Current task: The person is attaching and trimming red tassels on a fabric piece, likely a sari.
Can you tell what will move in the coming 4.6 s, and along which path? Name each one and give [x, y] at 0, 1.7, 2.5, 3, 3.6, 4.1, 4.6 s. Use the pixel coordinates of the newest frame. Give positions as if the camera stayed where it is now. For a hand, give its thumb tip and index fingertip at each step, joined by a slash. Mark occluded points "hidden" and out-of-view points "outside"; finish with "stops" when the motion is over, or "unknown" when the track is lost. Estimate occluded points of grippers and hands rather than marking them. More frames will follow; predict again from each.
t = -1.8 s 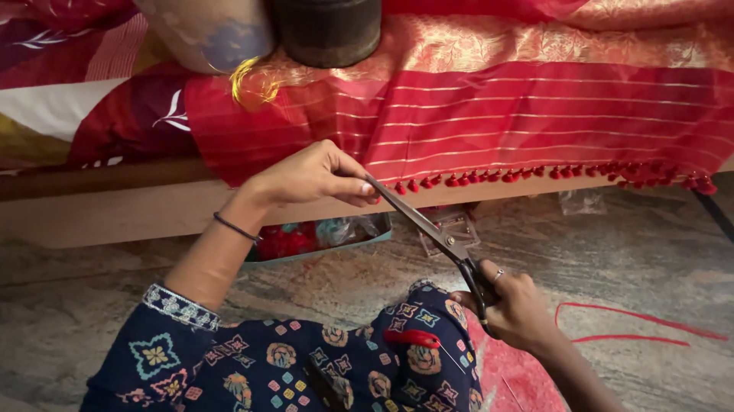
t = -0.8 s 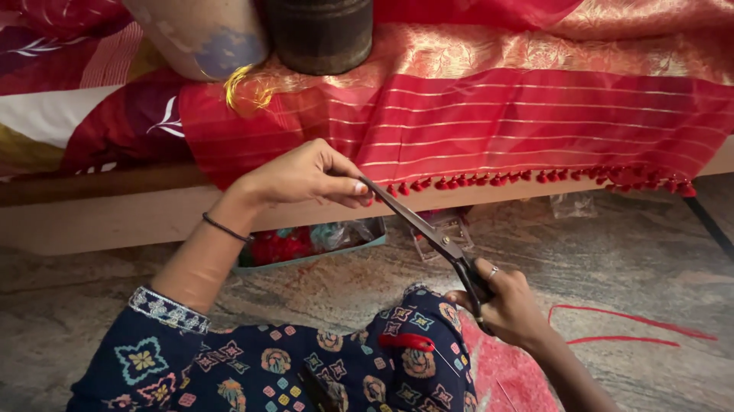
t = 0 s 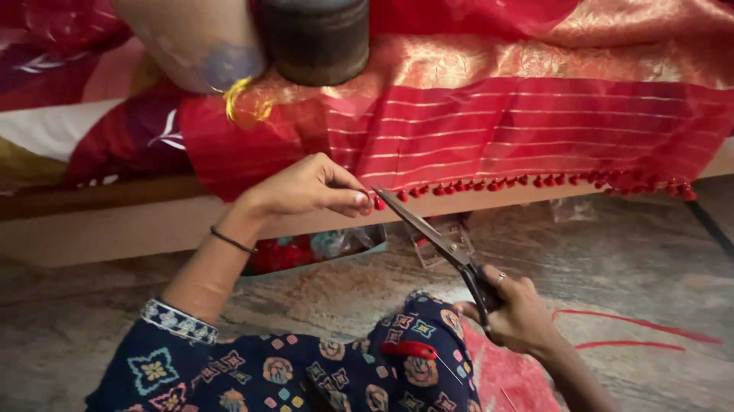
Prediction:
large black-handled scissors: [452, 254] hidden [492, 262] [487, 258] [475, 251] [469, 246] [477, 249]
red and gold sari with tassels: [459, 119] [463, 115] [441, 122] [432, 125] [424, 124] [422, 127] [424, 121]
left hand: [361, 200]/[371, 201] [394, 202]/[392, 191] [367, 205]/[367, 202] [360, 208]/[365, 206] stops

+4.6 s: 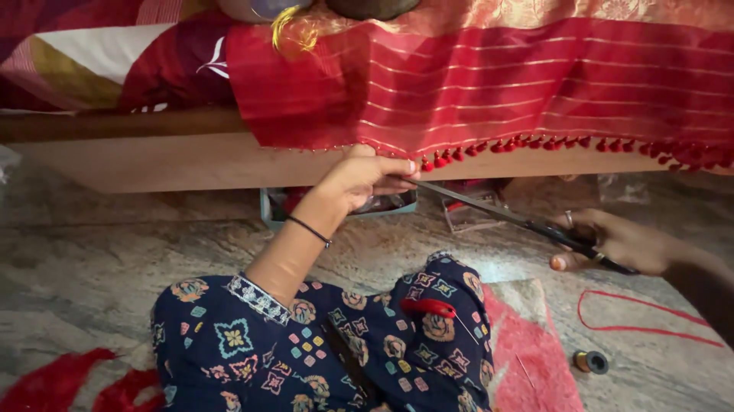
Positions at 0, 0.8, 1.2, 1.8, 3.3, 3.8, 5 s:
large black-handled scissors: [528, 223] [529, 227] [519, 221] [532, 226] [524, 210] [525, 209] [531, 279]
red and gold sari with tassels: [493, 74] [490, 79] [490, 81] [489, 80] [503, 86] [500, 89] [496, 88]
left hand: [411, 165]/[413, 167] [415, 166]/[417, 166] [415, 165]/[419, 163] [414, 163]/[417, 165] [425, 164]/[428, 164] [427, 167]/[430, 168] [416, 147]/[431, 161]
right hand: [550, 263]/[545, 239] [551, 265]/[560, 237] [538, 263]/[543, 246] [558, 269]/[561, 244] [552, 258]/[565, 241] [561, 250]/[579, 242] [561, 323]/[573, 314]

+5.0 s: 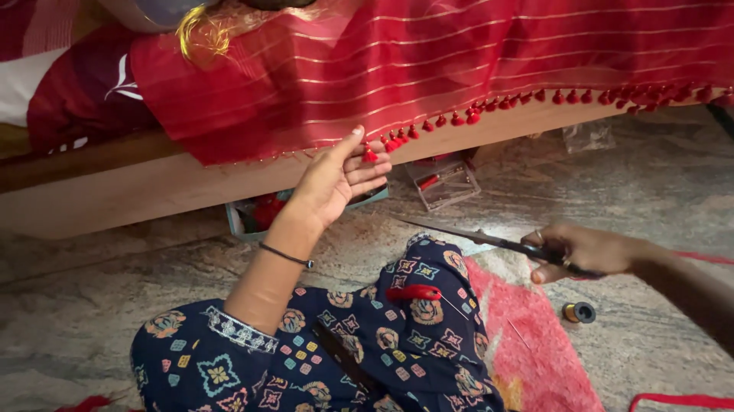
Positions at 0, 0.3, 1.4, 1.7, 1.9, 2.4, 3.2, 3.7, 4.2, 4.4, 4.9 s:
large black-handled scissors: [499, 241] [478, 314] hidden hidden hidden hidden hidden hidden hidden hidden [460, 223]
red and gold sari with tassels: [424, 57] [422, 58] [424, 44] [418, 41] [428, 47] [435, 41] [456, 30] [441, 36] [417, 44] stops
left hand: [356, 132]/[376, 143] [359, 146]/[373, 148] [371, 176]/[372, 168] [348, 162]/[329, 167] [387, 185]/[396, 162] [396, 169]/[408, 158] [404, 166]/[405, 168] [403, 177]/[411, 171] [372, 137]/[386, 130] [366, 133]/[385, 124] [360, 136]/[372, 132]
right hand: [531, 280]/[544, 268] [481, 337]/[487, 328] [374, 162]/[359, 168] [384, 166]/[370, 177] [392, 176]/[381, 177] [409, 167]/[405, 169] [425, 189]/[426, 194] unknown

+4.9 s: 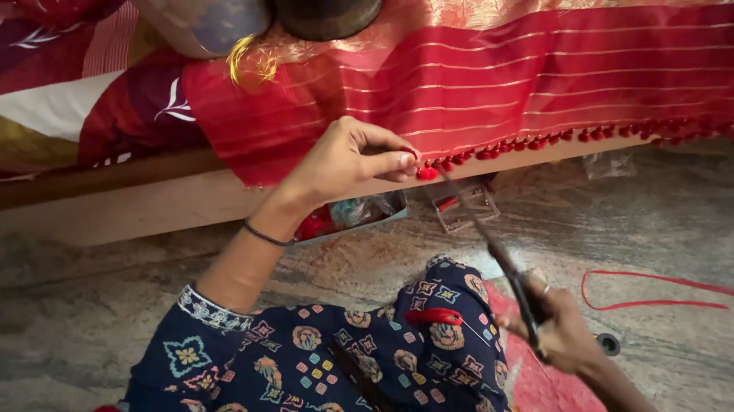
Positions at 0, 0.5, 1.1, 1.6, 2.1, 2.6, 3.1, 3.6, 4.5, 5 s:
large black-handled scissors: [493, 246] [487, 230] [485, 229] [493, 230] [481, 221] [480, 215] [487, 218] [484, 214] [475, 209] [478, 207]
left hand: [406, 160]/[416, 156] [400, 164]/[412, 160] [397, 169]/[412, 161] [392, 168]/[405, 159] [386, 165]/[403, 155] [384, 165]/[400, 157] [384, 163]/[397, 154] [386, 169]/[402, 161] [379, 166]/[395, 160] [380, 165]/[395, 156]
right hand: [496, 322]/[522, 314] [490, 287]/[527, 282] [491, 285]/[528, 277] [498, 287]/[530, 278] [486, 280]/[524, 268] [485, 272]/[525, 264] [492, 281]/[528, 267] [489, 271]/[520, 249] [484, 272]/[515, 252] [489, 266]/[521, 248]

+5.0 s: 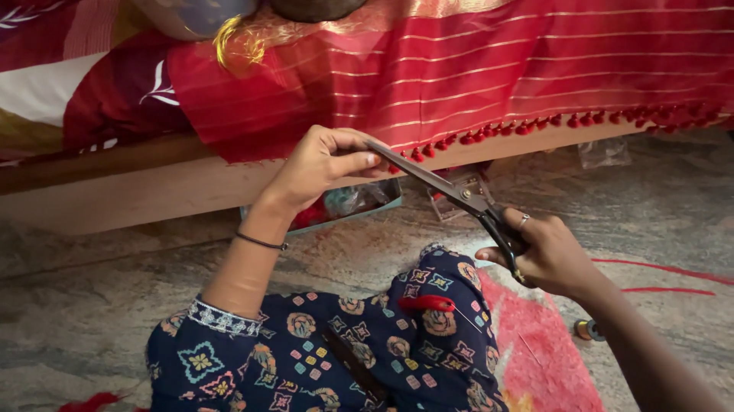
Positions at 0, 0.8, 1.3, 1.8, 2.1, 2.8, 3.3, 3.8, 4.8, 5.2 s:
large black-handled scissors: [470, 201] [498, 236] outside hidden hidden hidden hidden hidden hidden hidden
red and gold sari with tassels: [456, 62] [458, 60] [435, 77] [457, 71] [455, 66] [447, 60] [461, 64] [465, 55] [466, 59] [463, 62]
needle with red thread bundle: [427, 303] [427, 303] [427, 303] [427, 303] [427, 303] [427, 303] [427, 303] [434, 304] [429, 309] [450, 286]
left hand: [372, 158]/[387, 150] [384, 202]/[394, 186] [383, 151]/[374, 132] [396, 169]/[394, 163] [391, 168]/[399, 165] [381, 168]/[388, 166] [381, 157]/[384, 153] [375, 157]/[381, 155] [379, 160]/[371, 153] [379, 162]/[381, 158]
right hand: [481, 259]/[512, 242] [509, 298]/[530, 276] [468, 407]/[458, 404] unknown

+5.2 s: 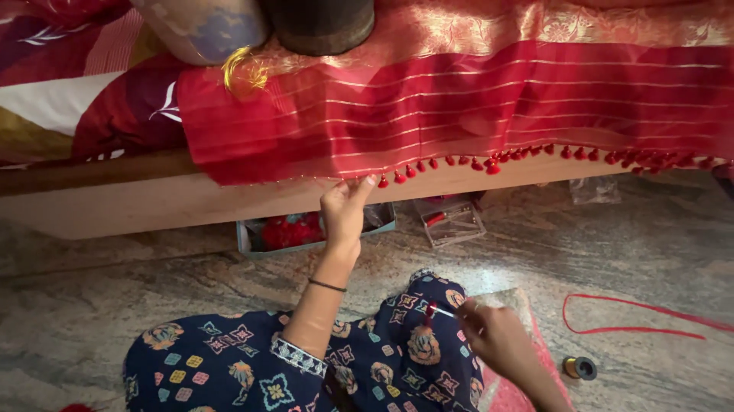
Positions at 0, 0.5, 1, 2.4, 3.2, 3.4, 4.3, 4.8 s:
needle with red thread bundle: [430, 314] [430, 249] [427, 226] [376, 209] [367, 209] stops
left hand: [372, 180]/[373, 176] [378, 188]/[377, 189] [372, 186]/[371, 189] [365, 194]/[369, 193] stops
right hand: [462, 322]/[460, 315] [467, 250]/[468, 245] [428, 206]/[426, 200] [379, 189]/[375, 183] stops

